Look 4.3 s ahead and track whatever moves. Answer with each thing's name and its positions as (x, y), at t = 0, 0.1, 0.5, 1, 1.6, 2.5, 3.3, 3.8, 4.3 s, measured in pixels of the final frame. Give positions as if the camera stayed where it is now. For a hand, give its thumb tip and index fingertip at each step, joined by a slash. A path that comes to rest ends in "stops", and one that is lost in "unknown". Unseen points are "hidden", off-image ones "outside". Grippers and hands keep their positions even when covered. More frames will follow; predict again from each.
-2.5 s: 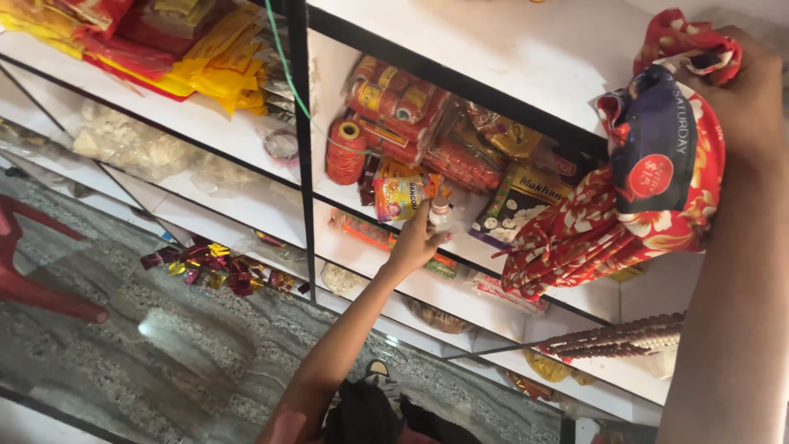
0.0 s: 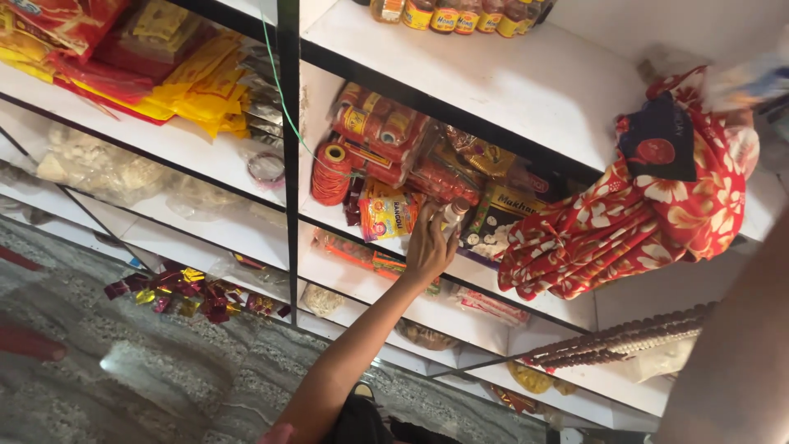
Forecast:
red floral cloth with navy patch: (647, 197) (647, 197) (647, 197) (631, 196) (621, 196) (658, 184) (625, 186) stops
clear plastic bottle with red cap: hidden hidden (620, 65) (614, 59) (614, 47) (618, 60) (625, 71) (612, 71) (621, 69)
left hand: (455, 231)/(440, 210) (455, 230)/(440, 209) (458, 231)/(442, 209) (460, 234)/(451, 218) (630, 101)/(595, 8) (616, 102)/(600, 34) (610, 103)/(606, 57) (608, 98)/(590, 63) (602, 103)/(588, 65)

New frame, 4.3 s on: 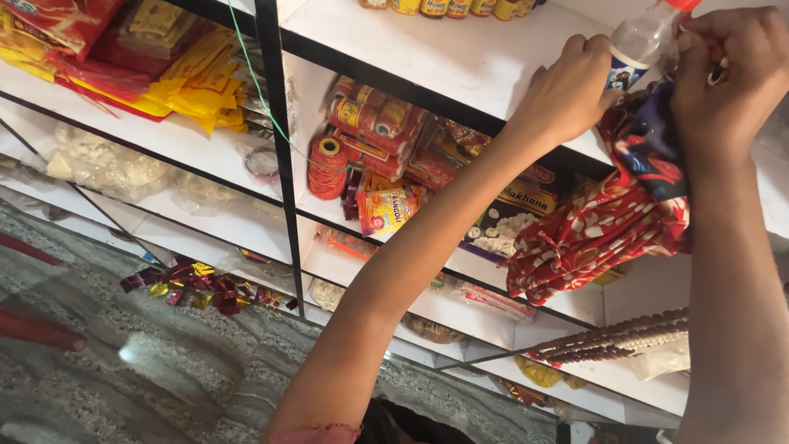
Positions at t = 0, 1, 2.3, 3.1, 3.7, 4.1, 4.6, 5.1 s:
red floral cloth with navy patch: (635, 191) (631, 189) (631, 202) (637, 206) (635, 199) (637, 207) (636, 203) (640, 201)
clear plastic bottle with red cap: (640, 49) (624, 36) (636, 53) (636, 61) (660, 75) (658, 58) (642, 44) (642, 57)
left hand: (613, 93)/(597, 50) (621, 91)/(594, 29) (593, 93)/outside (597, 98)/(633, 4) (602, 103)/(675, 16) (604, 107)/(646, 5) (609, 94)/(611, 12) (599, 105)/(618, 14)
right hand: (698, 63)/(696, 53) (697, 73)/(680, 55) (699, 82)/(674, 74) (699, 71)/(691, 40) (745, 49)/(726, 34) (702, 59)/(690, 44) (658, 81)/(650, 72) (693, 81)/(689, 64)

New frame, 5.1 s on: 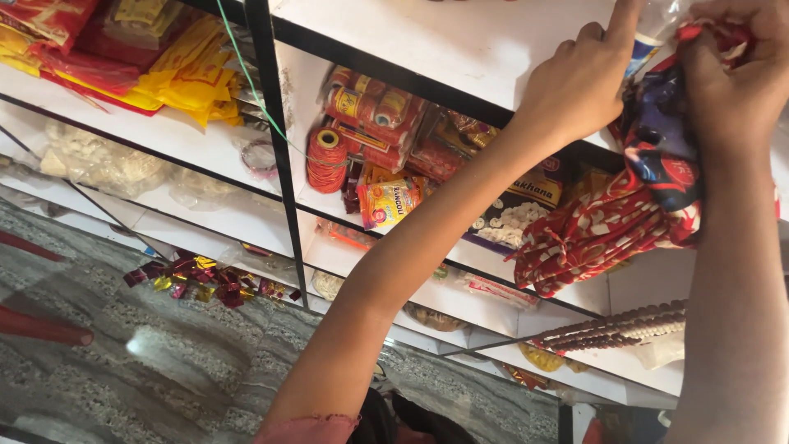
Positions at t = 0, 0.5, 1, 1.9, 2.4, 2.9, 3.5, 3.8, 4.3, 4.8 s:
red floral cloth with navy patch: (647, 185) (647, 191) (645, 189) (649, 185) (647, 200) (658, 195) (647, 185) (634, 193) (644, 190) (633, 192)
clear plastic bottle with red cap: (651, 32) (644, 48) (647, 30) (637, 32) (617, 4) (606, 20) (626, 24) (623, 26) (640, 22) (624, 21)
left hand: (606, 84)/outside (621, 72)/(618, 30) (620, 76)/outside (630, 50)/(608, 10) (627, 16)/(581, 4) (614, 15)/outside (623, 35)/outside (621, 40)/outside (645, 47)/outside (653, 63)/outside
right hand: (706, 56)/(703, 39) (660, 65)/(657, 56) (648, 73)/(657, 60) (709, 52)/(747, 18) (630, 114)/(618, 95) (657, 66)/(672, 47) (667, 49)/(693, 25) (624, 100)/(623, 80) (683, 53)/(692, 22) (640, 95)/(635, 72)

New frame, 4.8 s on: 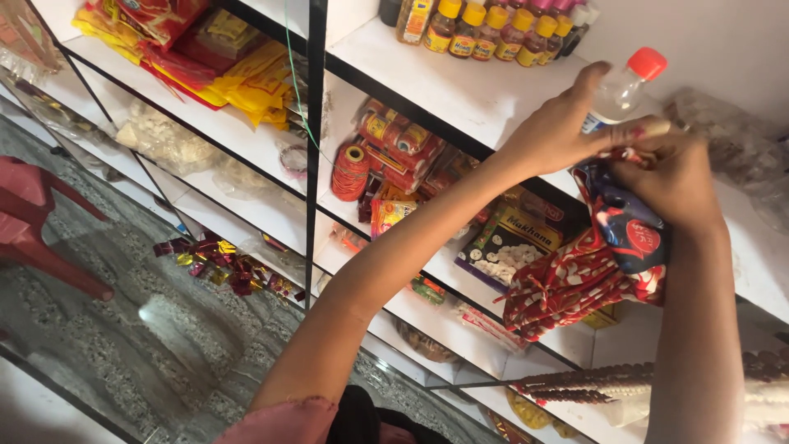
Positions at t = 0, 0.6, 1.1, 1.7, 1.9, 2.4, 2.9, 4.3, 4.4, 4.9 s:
left hand: (633, 136)/(611, 61) (614, 113)/(602, 79) (617, 108)/(598, 75) (620, 118)/(603, 72) (618, 122)/(605, 72) (621, 120)/(603, 71) (625, 123)/(612, 62) (607, 130)/(603, 77) (606, 128)/(603, 78) (604, 121)/(594, 78)
right hand: (625, 162)/(621, 142) (642, 134)/(649, 119) (638, 138)/(641, 124) (618, 161)/(614, 146) (637, 145)/(633, 134) (622, 155)/(620, 140) (679, 111)/(683, 99) (662, 119)/(669, 98) (654, 121)/(670, 104) (655, 127)/(655, 90)

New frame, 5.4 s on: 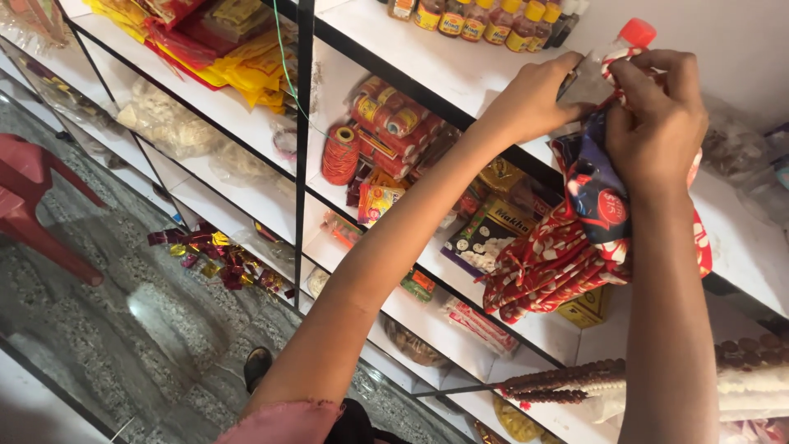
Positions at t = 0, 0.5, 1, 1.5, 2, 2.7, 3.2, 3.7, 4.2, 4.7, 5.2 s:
clear plastic bottle with red cap: (594, 76) (599, 82) (600, 76) (575, 61) (569, 59) (574, 62) (584, 81) (597, 82) (596, 77) (598, 81) (597, 84)
left hand: (591, 109)/(580, 64) (589, 119)/(589, 68) (588, 115)/(583, 66) (586, 86)/(556, 68) (584, 80)/(554, 60) (589, 86)/(550, 44) (595, 97)/(589, 41) (603, 108)/(576, 47) (585, 104)/(578, 53) (578, 121)/(576, 55) (576, 121)/(580, 56)
right hand: (628, 104)/(617, 74) (689, 93)/(716, 27) (642, 81)/(648, 44) (606, 104)/(607, 69) (587, 125)/(581, 106) (588, 124)/(580, 105) (610, 109)/(614, 91) (616, 118)/(615, 109) (625, 118)/(621, 101) (621, 117)/(619, 95) (633, 118)/(636, 90)

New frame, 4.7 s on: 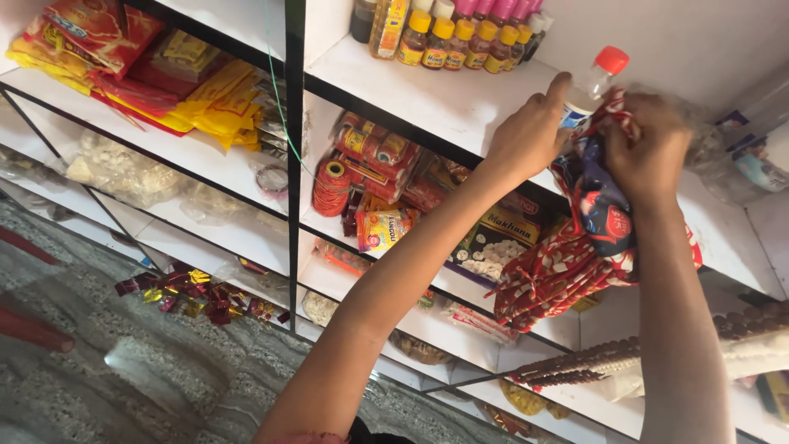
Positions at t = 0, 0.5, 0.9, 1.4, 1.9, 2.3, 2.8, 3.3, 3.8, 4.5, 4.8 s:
red floral cloth with navy patch: (592, 232) (589, 231) (589, 229) (590, 229) (587, 227) (588, 227) (585, 232) (585, 231) (583, 231) (574, 221) (577, 222)
left hand: (568, 133)/(561, 74) (566, 133)/(564, 74) (565, 134)/(563, 75) (570, 135)/(566, 62) (558, 134)/(551, 70) (559, 139)/(555, 69) (563, 137)/(557, 74) (555, 134)/(559, 68) (554, 134)/(559, 69) (552, 132)/(567, 70) (562, 120)/(564, 67)
right hand: (610, 129)/(608, 111) (620, 129)/(622, 104) (623, 127)/(623, 98) (620, 125)/(616, 102) (616, 128)/(610, 107) (628, 130)/(617, 114) (613, 132)/(614, 100) (609, 134)/(611, 101) (611, 129)/(604, 101) (611, 64)/(606, 60) (612, 77)/(620, 52)

